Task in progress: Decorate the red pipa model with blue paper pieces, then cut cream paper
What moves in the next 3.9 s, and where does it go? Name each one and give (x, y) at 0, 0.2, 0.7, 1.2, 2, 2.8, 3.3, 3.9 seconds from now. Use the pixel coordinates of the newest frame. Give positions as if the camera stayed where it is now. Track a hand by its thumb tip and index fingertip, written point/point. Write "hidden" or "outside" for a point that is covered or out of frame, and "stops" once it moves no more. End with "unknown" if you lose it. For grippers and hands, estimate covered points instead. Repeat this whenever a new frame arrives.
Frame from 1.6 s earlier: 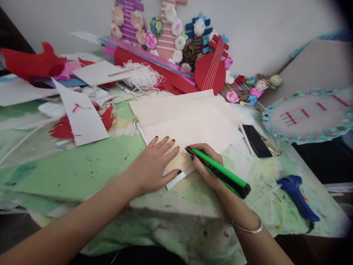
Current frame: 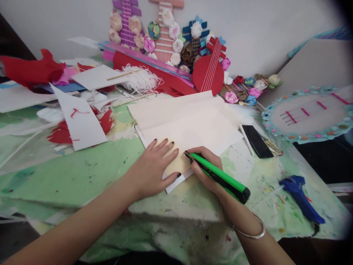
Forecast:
green and black utility knife: (217, 174) (217, 174) (218, 173) (217, 174) (220, 168) (219, 170) (219, 172) (220, 173)
right hand: (194, 163)/(189, 155) (194, 163)/(188, 155) (196, 163)/(190, 153) (196, 162)/(189, 154) (198, 157)/(192, 149) (198, 160)/(192, 149) (197, 161)/(190, 151) (198, 162)/(191, 153)

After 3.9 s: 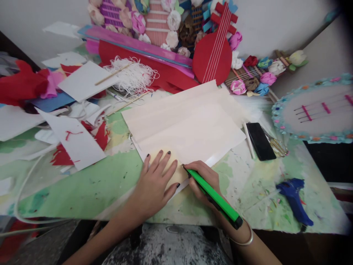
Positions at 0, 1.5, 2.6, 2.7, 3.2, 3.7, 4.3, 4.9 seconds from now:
green and black utility knife: (212, 194) (215, 196) (216, 197) (215, 197) (214, 197) (215, 197) (216, 198) (218, 199)

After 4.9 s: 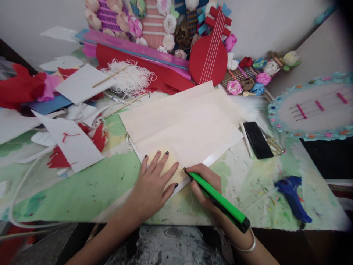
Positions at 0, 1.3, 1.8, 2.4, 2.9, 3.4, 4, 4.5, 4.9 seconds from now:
green and black utility knife: (216, 197) (215, 200) (217, 199) (220, 199) (218, 200) (218, 201) (219, 202) (220, 205) (222, 206)
right hand: (194, 180)/(188, 174) (194, 180)/(188, 174) (196, 181)/(189, 175) (197, 181)/(191, 174) (197, 181)/(189, 175) (197, 182)/(189, 176) (196, 183)/(190, 177) (197, 184)/(191, 178) (197, 185)/(192, 180)

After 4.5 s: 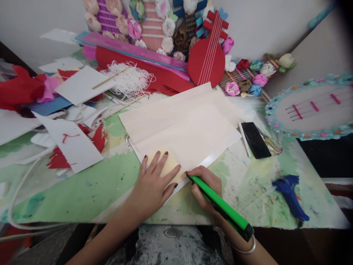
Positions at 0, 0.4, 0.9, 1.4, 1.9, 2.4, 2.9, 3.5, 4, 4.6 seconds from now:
green and black utility knife: (219, 203) (220, 204) (223, 206) (223, 206) (223, 207) (235, 175) (170, 134) (167, 138) stops
right hand: (196, 183)/(190, 178) (196, 184)/(191, 179) (196, 185)/(192, 180) (197, 186)/(192, 180) (198, 187)/(192, 181) (203, 161)/(206, 151) (150, 141)/(155, 141) (148, 145)/(155, 146) stops

